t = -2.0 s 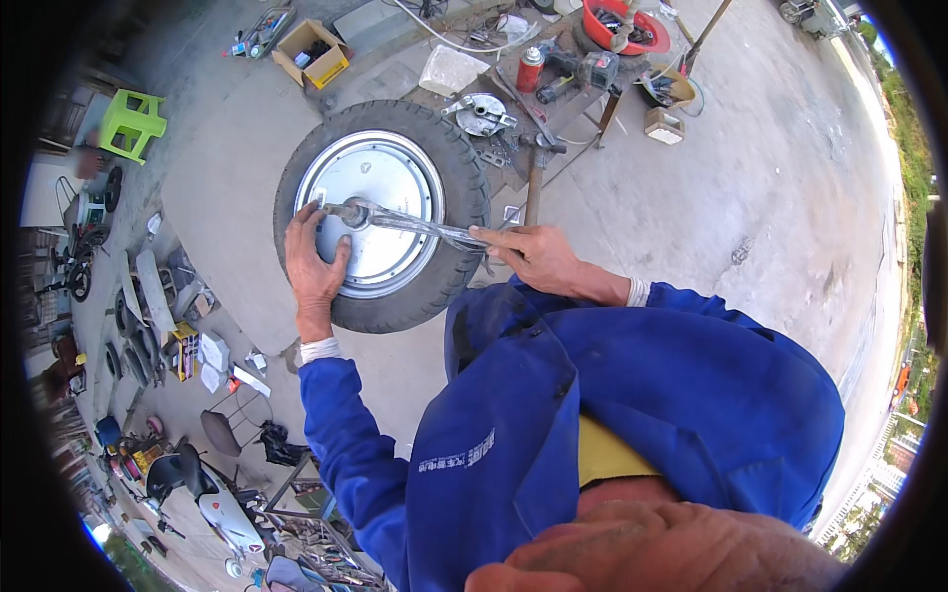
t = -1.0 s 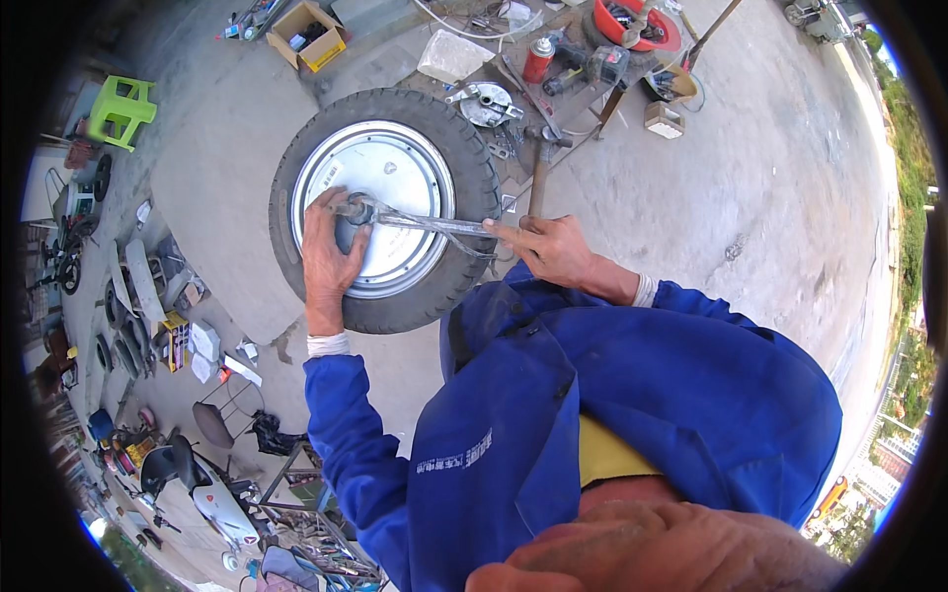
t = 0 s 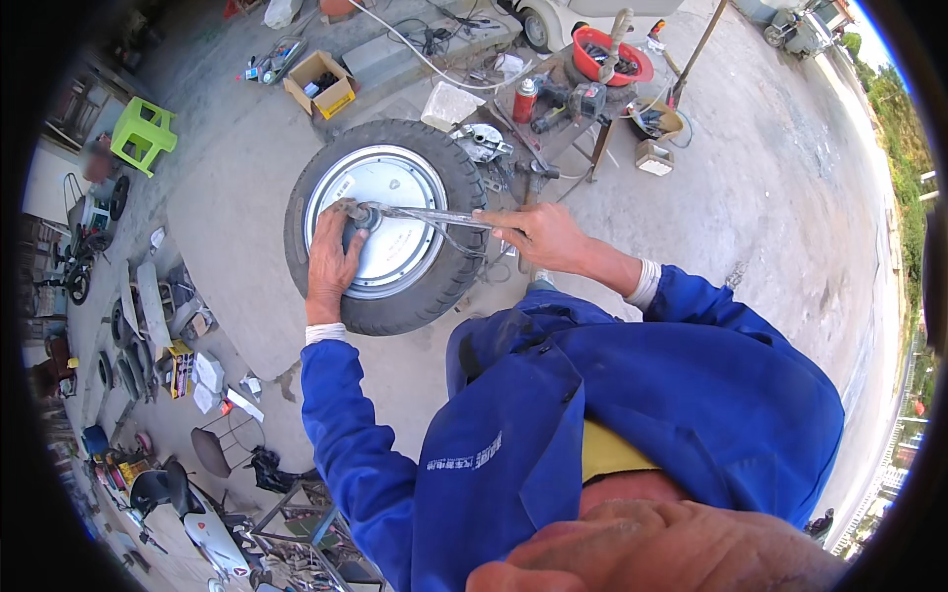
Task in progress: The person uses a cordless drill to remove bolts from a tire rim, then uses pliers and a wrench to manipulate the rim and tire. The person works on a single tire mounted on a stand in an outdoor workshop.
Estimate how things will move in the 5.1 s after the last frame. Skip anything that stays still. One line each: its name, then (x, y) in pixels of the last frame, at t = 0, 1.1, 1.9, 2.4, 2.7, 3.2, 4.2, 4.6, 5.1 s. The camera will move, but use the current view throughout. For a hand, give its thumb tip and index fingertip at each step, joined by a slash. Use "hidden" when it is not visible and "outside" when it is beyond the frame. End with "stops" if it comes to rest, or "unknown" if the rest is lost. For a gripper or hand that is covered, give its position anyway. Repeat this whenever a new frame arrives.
right hand: (498, 238)/(478, 215) (494, 235)/(467, 215) (496, 257)/(475, 235) (496, 251)/(474, 227) (494, 241)/(474, 221) (492, 239)/(472, 223) (496, 240)/(474, 222) (490, 255)/(470, 235) (493, 256)/(475, 241)

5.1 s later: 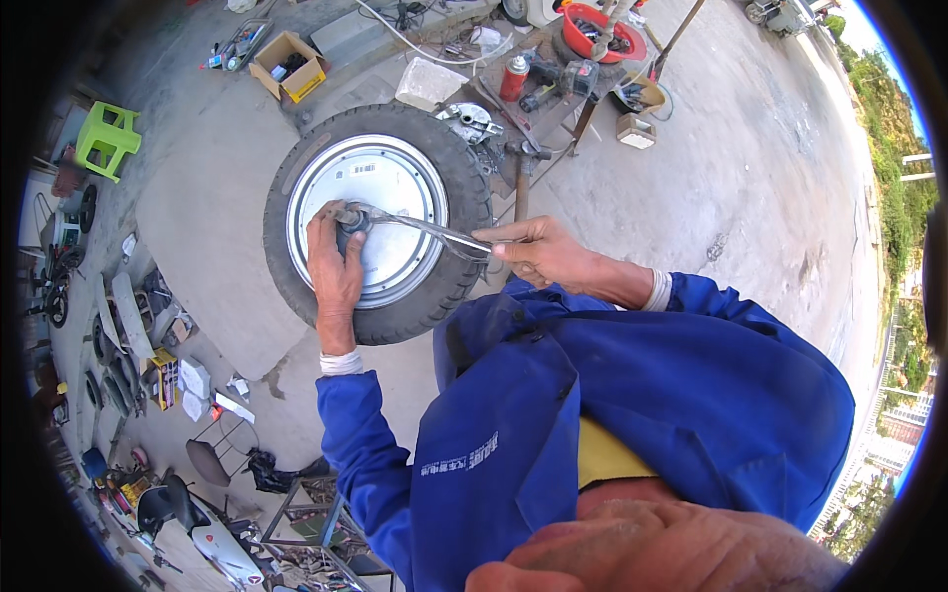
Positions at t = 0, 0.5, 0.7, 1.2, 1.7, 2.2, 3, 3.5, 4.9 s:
flat steel tire lever: (444, 232) (448, 227) (449, 229) (451, 221) (448, 208) (446, 210) (446, 202) (445, 198) (445, 206)
left hand: (356, 234)/(342, 203) (356, 235)/(339, 205) (361, 236)/(337, 205) (349, 245)/(327, 215) (354, 253)/(331, 226) (353, 245)/(324, 222) (356, 243)/(327, 218) (348, 244)/(326, 218) (361, 241)/(328, 216)
right hand: (498, 256)/(475, 239) (493, 243)/(473, 225) (495, 244)/(472, 236) (500, 241)/(472, 219) (506, 222)/(469, 210) (492, 226)/(464, 214) (497, 211)/(460, 201) (493, 209)/(454, 196) (499, 224)/(464, 206)

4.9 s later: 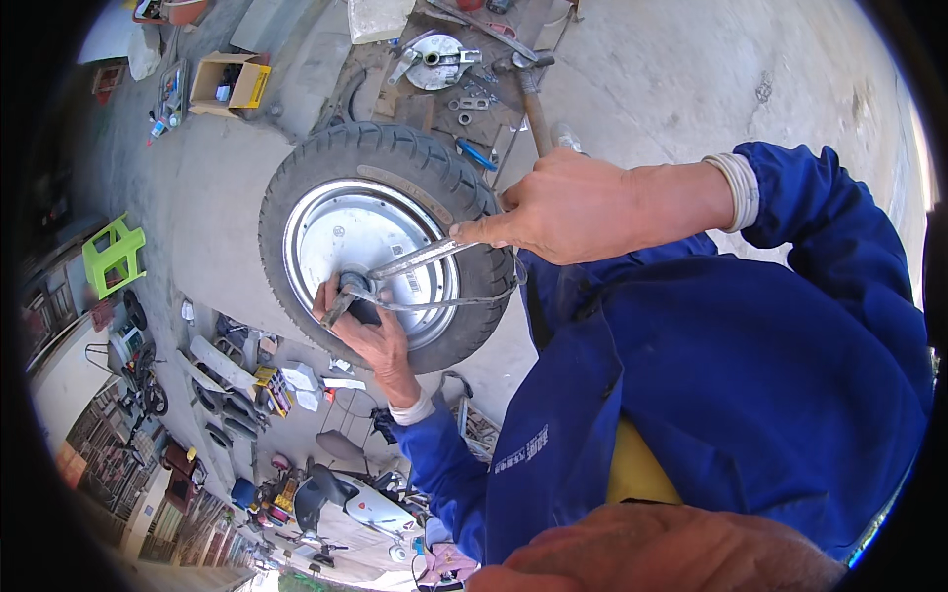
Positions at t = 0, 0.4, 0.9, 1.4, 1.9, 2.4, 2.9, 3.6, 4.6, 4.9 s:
flat steel tire lever: (443, 247) (449, 249) (441, 244) (450, 245) (433, 232) (415, 220) (340, 271) (273, 323) (468, 27) (473, 22)
left hand: (379, 287)/(336, 275) (371, 288)/(336, 279) (373, 293)/(337, 275) (370, 289)/(331, 270) (377, 277)/(338, 267) (379, 271)/(335, 272) (370, 256)/(328, 260) (363, 259)/(320, 258) (336, 296)/(328, 290) (341, 298)/(328, 298)
right hand: (514, 241)/(464, 234) (505, 243)/(471, 239) (510, 229)/(466, 228) (497, 232)/(461, 225) (497, 215)/(451, 207) (492, 255)/(500, 238) (432, 309)/(427, 278) (344, 342)/(328, 318) (510, 55)/(497, 35) (514, 54)/(497, 33)

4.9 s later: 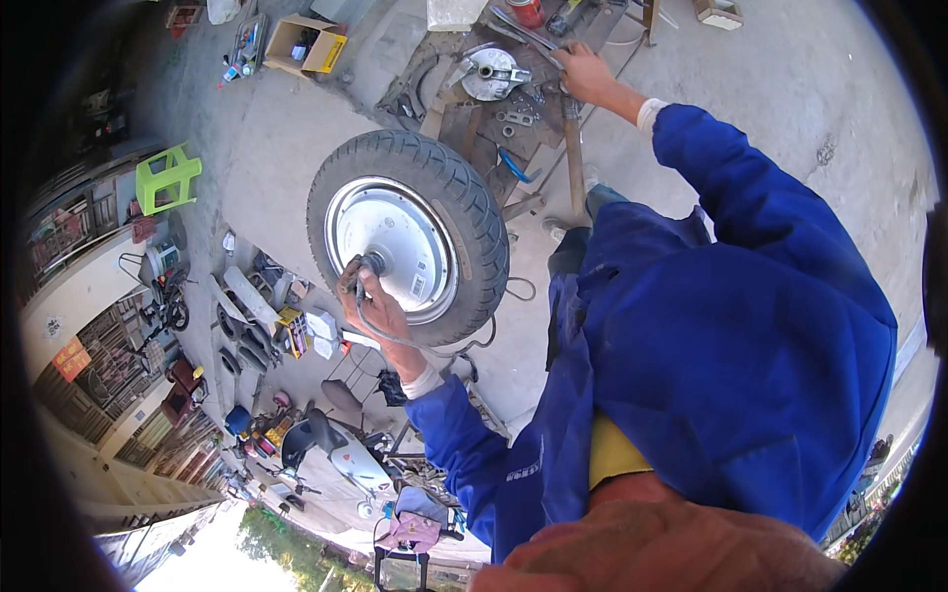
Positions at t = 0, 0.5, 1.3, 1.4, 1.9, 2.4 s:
left hand: (362, 268)/(353, 264) (357, 275)/(345, 264) (308, 240)/(337, 251) (308, 237)/(337, 251) (331, 251)/(349, 248) (319, 242)/(351, 252)
right hand: (567, 75)/(554, 52) (455, 260)/(442, 239) (375, 269)/(371, 235) stops

